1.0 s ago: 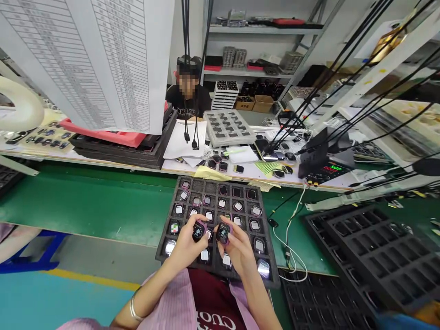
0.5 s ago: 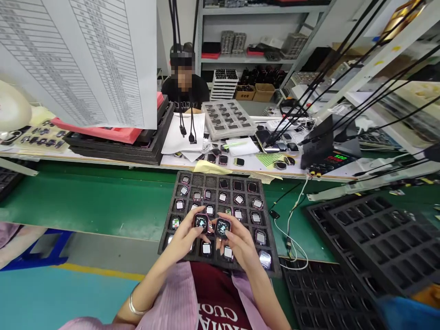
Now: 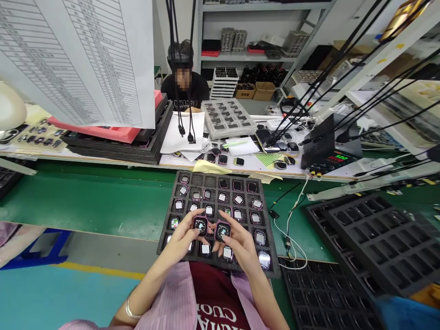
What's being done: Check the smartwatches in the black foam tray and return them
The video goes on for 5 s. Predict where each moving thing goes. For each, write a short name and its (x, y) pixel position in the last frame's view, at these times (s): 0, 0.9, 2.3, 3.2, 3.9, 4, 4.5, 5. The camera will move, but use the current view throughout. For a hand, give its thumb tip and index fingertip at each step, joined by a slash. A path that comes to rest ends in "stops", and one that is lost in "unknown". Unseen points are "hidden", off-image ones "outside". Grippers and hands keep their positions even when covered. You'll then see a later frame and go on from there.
purple-cased smartwatch: (200, 225) (200, 223) (198, 206) (200, 230) (203, 225) stops
purple-cased smartwatch: (223, 231) (224, 231) (211, 182) stops
purple-cased smartwatch: (223, 183) (223, 183) (233, 191) (226, 228) (224, 225) stops
left hand: (200, 229)/(205, 209) (205, 223)/(207, 209) (208, 205)/(203, 198) (206, 234)/(209, 221) (211, 227)/(212, 214) (212, 226)/(211, 214) (209, 232)/(211, 218) (209, 228)/(211, 215)
right hand: (223, 235)/(221, 211) (228, 224)/(221, 211) (231, 186)/(227, 186) (232, 226)/(221, 212) (229, 223)/(221, 210) stops

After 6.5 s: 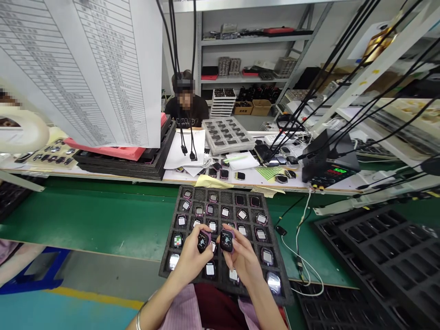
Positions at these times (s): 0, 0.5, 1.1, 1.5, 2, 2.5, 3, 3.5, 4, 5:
purple-cased smartwatch: (226, 240) (231, 243) (225, 240) (229, 240) (229, 243) (232, 244) (227, 239) (225, 197) stops
purple-cased smartwatch: (241, 200) (241, 200) (241, 200) (241, 200) (241, 200) (241, 200) (241, 200) (240, 200) (239, 200) (232, 249)
left hand: (210, 244)/(211, 232) (208, 244)/(209, 231) (209, 242)/(207, 222) (200, 242)/(204, 224) (202, 241)/(205, 225) (206, 237)/(207, 225) (201, 233)/(204, 225) (203, 233)/(203, 223) (210, 237)/(205, 221) (207, 249)/(207, 232)
right hand: (231, 238)/(224, 225) (236, 241)/(229, 227) (229, 239)/(220, 225) (227, 244)/(225, 224) (229, 244)/(225, 226) (236, 239)/(227, 226) (223, 246)/(224, 220) (222, 199)/(224, 191) (234, 197)/(236, 198) (238, 245)/(227, 232)

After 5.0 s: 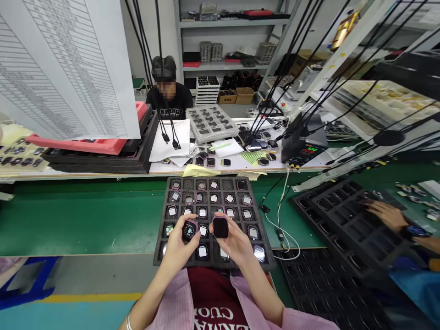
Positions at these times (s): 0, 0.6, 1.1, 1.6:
purple-cased smartwatch: (221, 227) (229, 241) (238, 237) (227, 230)
right hand: (226, 223)/(216, 213) (231, 237)/(216, 223) (242, 235)/(229, 222) (232, 226)/(223, 217)

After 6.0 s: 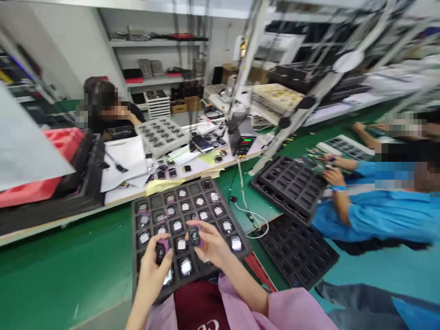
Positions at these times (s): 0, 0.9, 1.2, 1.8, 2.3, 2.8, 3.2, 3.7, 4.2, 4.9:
purple-cased smartwatch: (195, 236) (184, 236) stops
left hand: (172, 246)/(168, 237) (163, 247)/(164, 231) (164, 247)/(164, 232) (169, 253)/(169, 240) (169, 254)/(170, 239) (168, 253)/(168, 239) (169, 250)/(167, 236) (168, 251)/(168, 238) (167, 250)/(166, 235) (164, 250)/(163, 230)
right hand: (198, 233)/(187, 224) (184, 240)/(177, 220) (184, 240)/(178, 220) (184, 240)/(176, 225) (186, 239)/(177, 226) (187, 239)/(177, 226) (189, 238)/(179, 226) (187, 239)/(179, 226) (188, 238)/(178, 225) (186, 242)/(179, 224)

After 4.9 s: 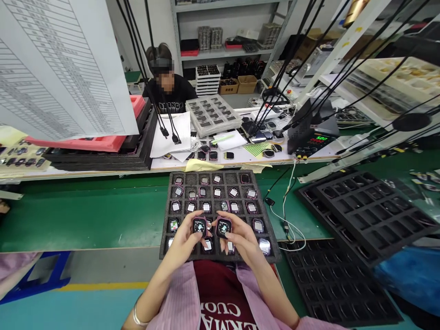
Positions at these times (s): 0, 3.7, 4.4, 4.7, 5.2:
purple-cased smartwatch: (199, 226) (201, 213) (193, 216) (192, 222) (194, 222)
left hand: (202, 230)/(202, 211) (213, 223)/(207, 206) (200, 224)/(198, 204) (195, 229)/(196, 207) (198, 229)/(198, 208)

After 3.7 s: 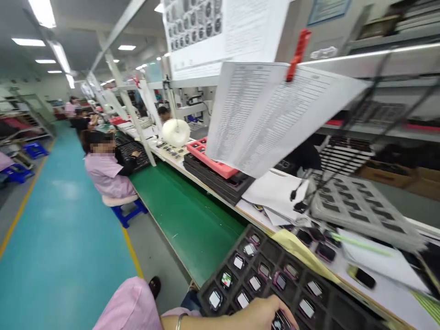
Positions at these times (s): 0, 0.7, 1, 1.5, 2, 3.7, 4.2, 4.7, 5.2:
purple-cased smartwatch: (280, 322) (271, 313) (270, 321) (271, 324) outside hidden hidden (257, 296) (255, 296)
left hand: outside/(294, 323) outside/(283, 306) outside/(281, 308) outside/(284, 312) outside/(287, 320) unknown

